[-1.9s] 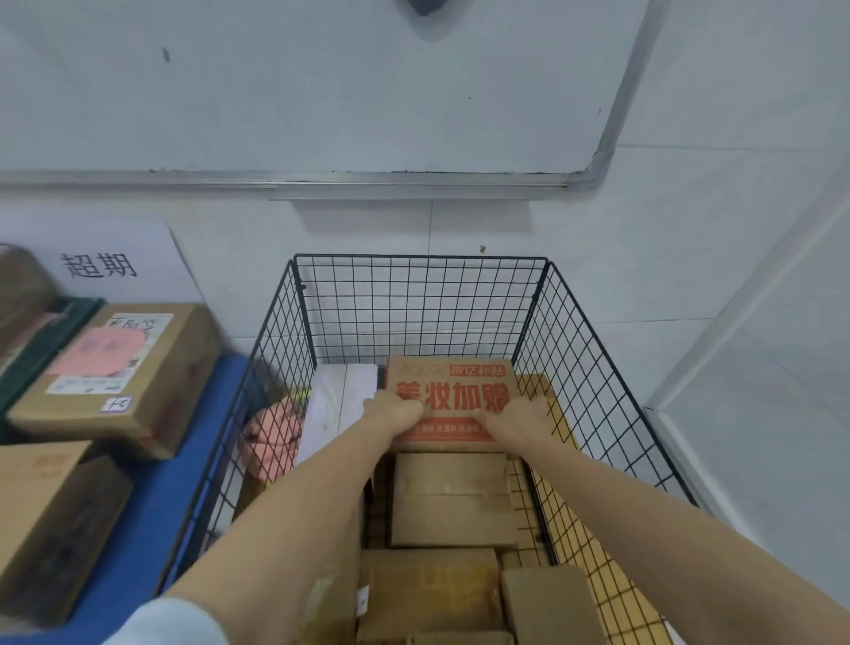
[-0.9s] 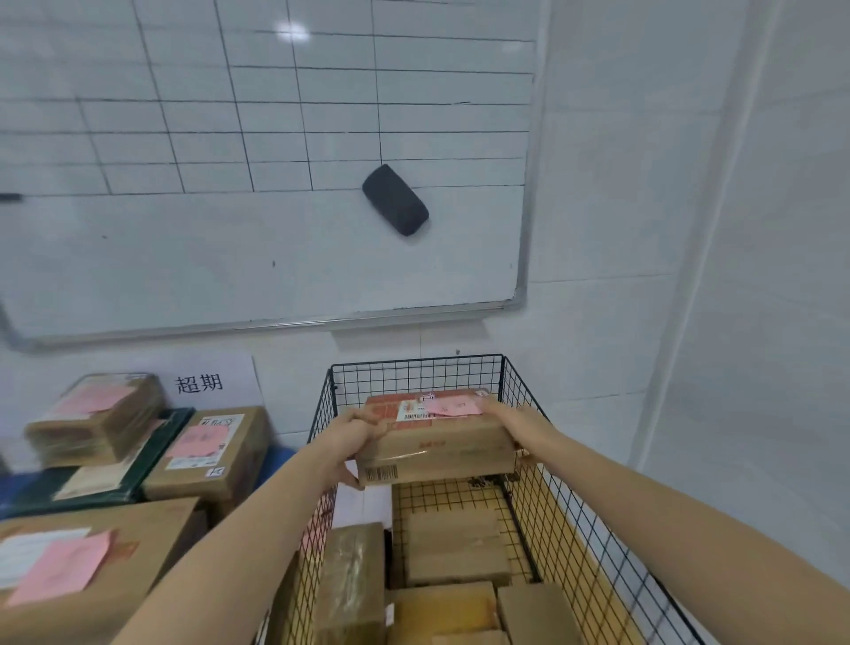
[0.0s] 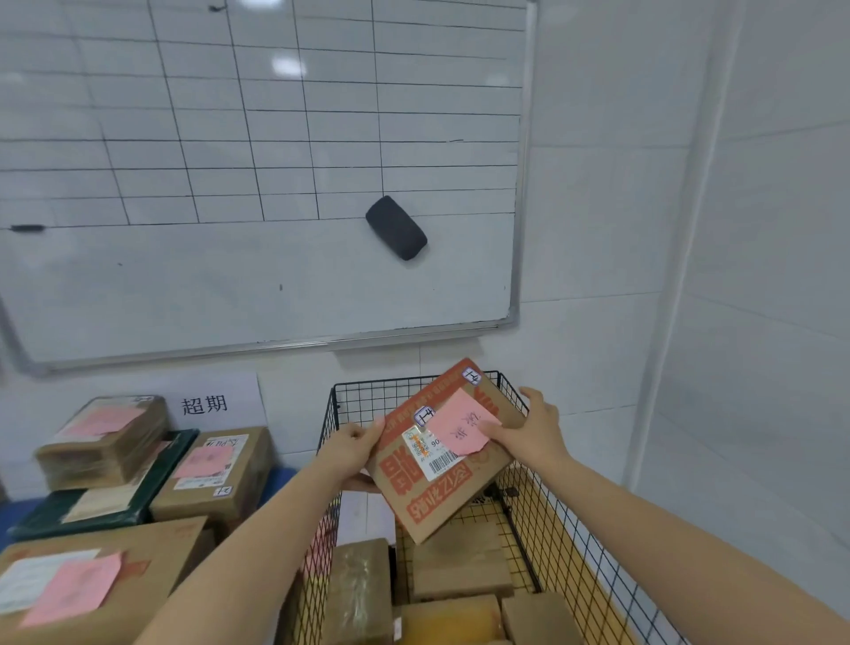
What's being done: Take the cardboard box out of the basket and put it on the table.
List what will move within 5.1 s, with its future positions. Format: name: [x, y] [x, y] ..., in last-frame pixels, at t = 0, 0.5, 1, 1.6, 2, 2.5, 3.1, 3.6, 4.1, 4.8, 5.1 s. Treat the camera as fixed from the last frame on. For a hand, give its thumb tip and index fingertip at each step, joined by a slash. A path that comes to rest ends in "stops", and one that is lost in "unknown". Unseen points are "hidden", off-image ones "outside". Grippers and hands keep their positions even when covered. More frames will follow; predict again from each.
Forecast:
cardboard box with red print: [445, 448] [460, 456] [440, 495] [424, 438] [453, 431] [418, 393] [244, 424] outside outside outside outside
left hand: [386, 416]/[379, 440] [409, 428]/[388, 421] [405, 437]/[392, 437] [373, 413]/[357, 438] [425, 431]/[395, 399] [375, 390]/[341, 366] [194, 411]/[162, 393] outside outside outside outside
right hand: [478, 427]/[518, 391] [466, 417]/[481, 405] [439, 437]/[444, 409] [461, 440]/[480, 397] [488, 431]/[507, 402] [475, 392]/[508, 365] [293, 399]/[350, 366] [2, 426]/[114, 372] outside outside outside

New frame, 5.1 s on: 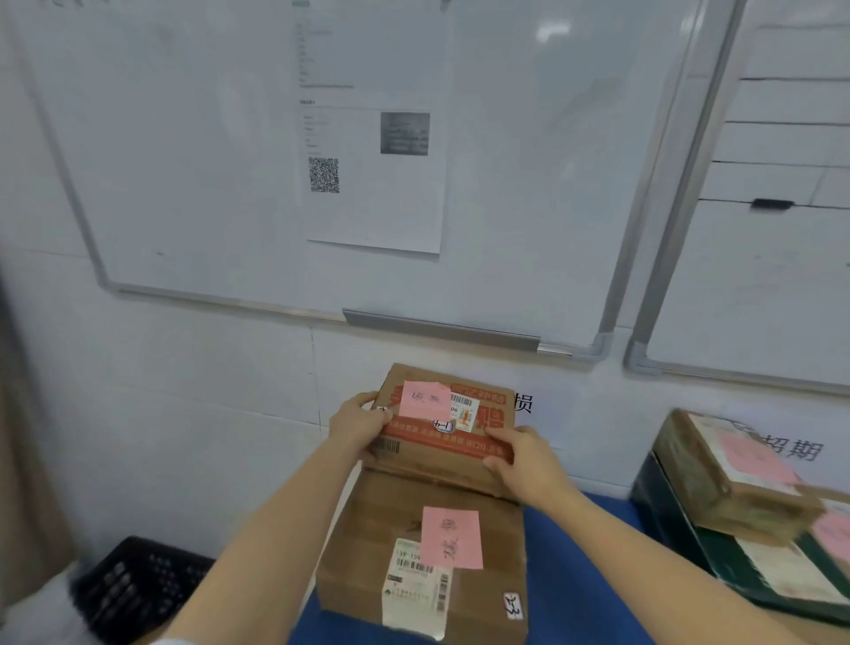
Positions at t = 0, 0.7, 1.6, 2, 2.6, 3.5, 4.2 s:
left hand: [389, 410]/[380, 393] [427, 421]/[405, 380] outside outside outside outside outside
right hand: [484, 455]/[488, 422] [497, 454]/[507, 410] outside outside outside outside outside

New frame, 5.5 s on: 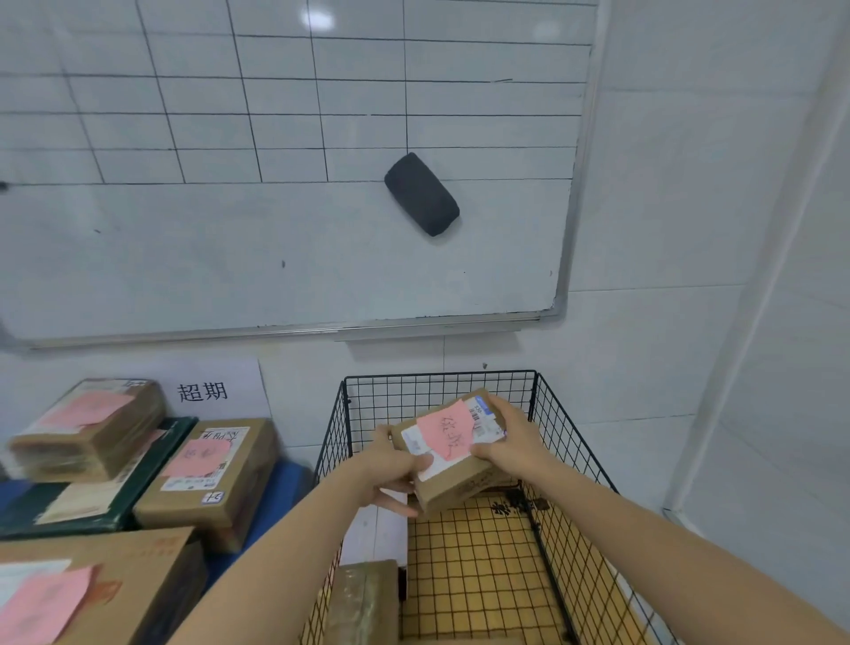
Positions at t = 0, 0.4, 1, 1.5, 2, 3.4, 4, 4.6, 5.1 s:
small cardboard box with white label: [452, 450] [447, 435] [461, 438] [443, 419] [433, 413] outside outside outside outside
left hand: [429, 465]/[405, 435] [408, 436]/[396, 438] [444, 457]/[422, 413] [417, 440]/[413, 412] [411, 421]/[404, 395] outside outside outside outside
right hand: [470, 454]/[483, 393] [463, 440]/[499, 383] [481, 422]/[496, 401] [464, 403]/[480, 383] [436, 432]/[459, 372] outside/[12, 379] outside outside outside

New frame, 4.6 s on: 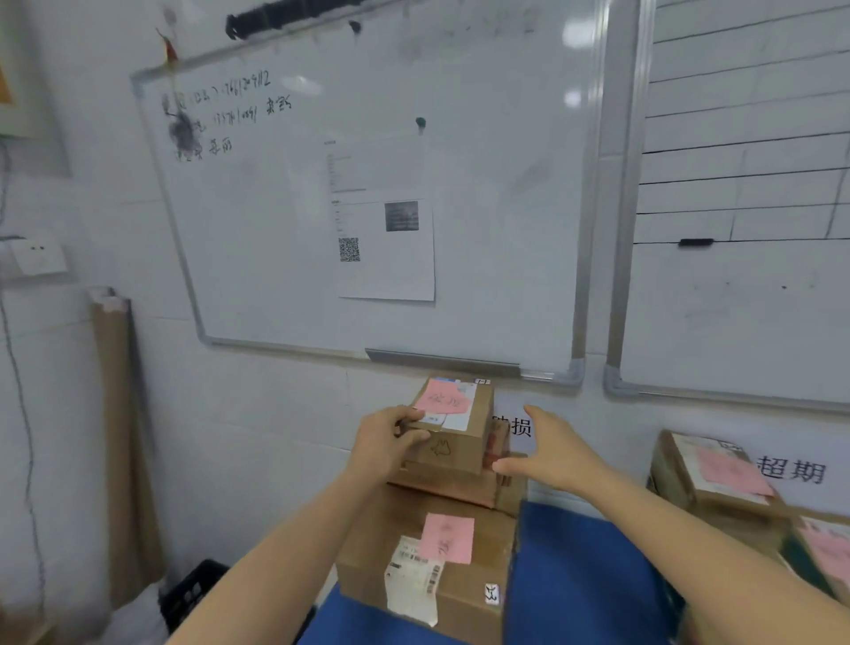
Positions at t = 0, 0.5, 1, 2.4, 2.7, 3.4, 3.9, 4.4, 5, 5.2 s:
small cardboard box with white label: [449, 423] [398, 403] [396, 402] hidden hidden hidden outside stops
left hand: [422, 433]/[419, 415] [396, 423]/[395, 407] [398, 421]/[397, 402] outside outside outside outside outside outside outside
right hand: [489, 465]/[525, 399] [406, 436]/[431, 392] [423, 425]/[432, 400] outside outside outside outside outside outside outside

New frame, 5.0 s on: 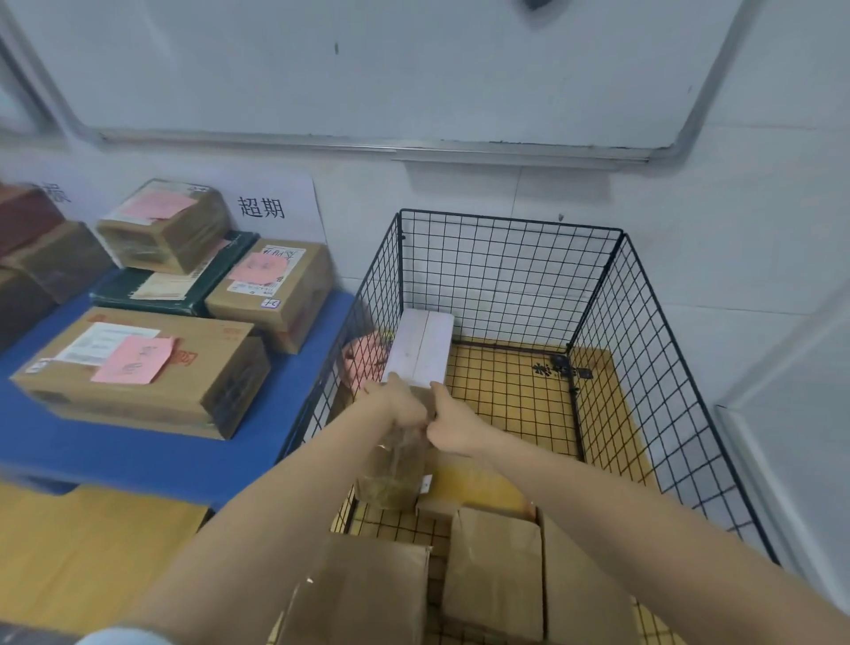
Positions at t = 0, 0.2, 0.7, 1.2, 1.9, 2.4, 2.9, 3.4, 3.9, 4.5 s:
narrow tape-wrapped cardboard box: [398, 452] [404, 443] [455, 332] [529, 304] [511, 280] [515, 302] [497, 303] [497, 299] [493, 293] [479, 269]
left hand: [413, 417]/[387, 372] [426, 407]/[399, 387] [503, 269]/[461, 264] [535, 255]/[492, 275] [497, 285]/[488, 277] [502, 317]/[481, 283] [481, 280]/[451, 248] [487, 262]/[451, 241] [483, 298]/[471, 249] [468, 269]/[441, 238]
right hand: [430, 425]/[435, 378] [433, 407]/[437, 383] [504, 256]/[510, 291] [536, 339]/[554, 306] [530, 310]/[546, 278] [541, 267]/[574, 252] [506, 329]/[543, 296] [494, 306]/[537, 293] [498, 291]/[526, 284] [478, 279]/[499, 252]

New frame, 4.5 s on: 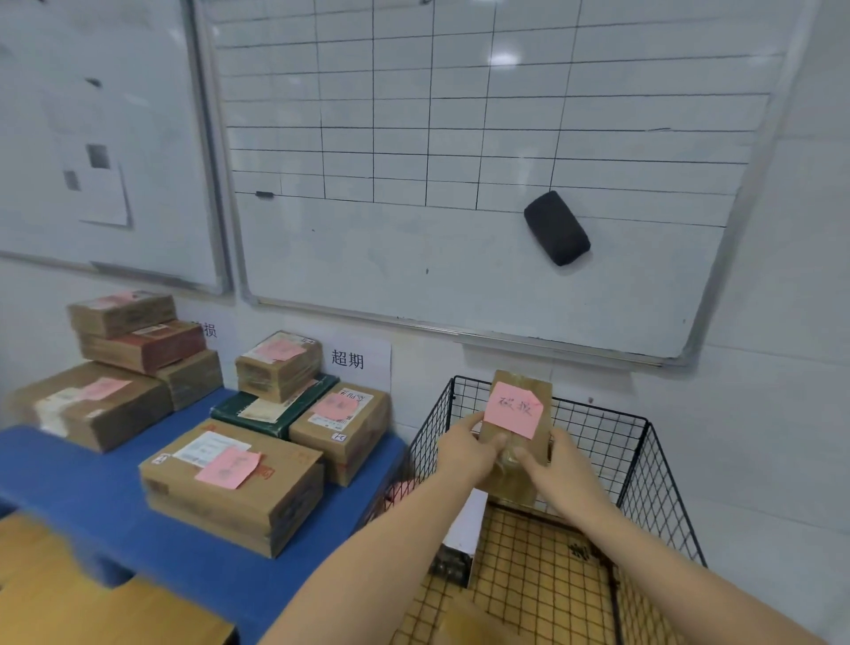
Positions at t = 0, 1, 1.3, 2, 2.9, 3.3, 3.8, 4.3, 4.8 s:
narrow tape-wrapped cardboard box: [514, 436] [492, 416] [441, 382] [208, 337] [91, 303] [112, 308] stops
left hand: [504, 435]/[485, 407] [464, 390]/[453, 385] [413, 361]/[405, 358] [189, 316]/[195, 317] [90, 285]/[96, 289] [112, 287]/[119, 293] [115, 289]/[128, 291] [109, 283]/[125, 284] [116, 288]/[135, 273]
right hand: [512, 445]/[531, 425] [533, 471]/[564, 396] [481, 453]/[509, 384] [257, 374]/[292, 330] [84, 319]/[131, 284] [117, 309]/[141, 284] [119, 309]/[137, 292] [102, 316]/[138, 287] [130, 309]/[159, 277]

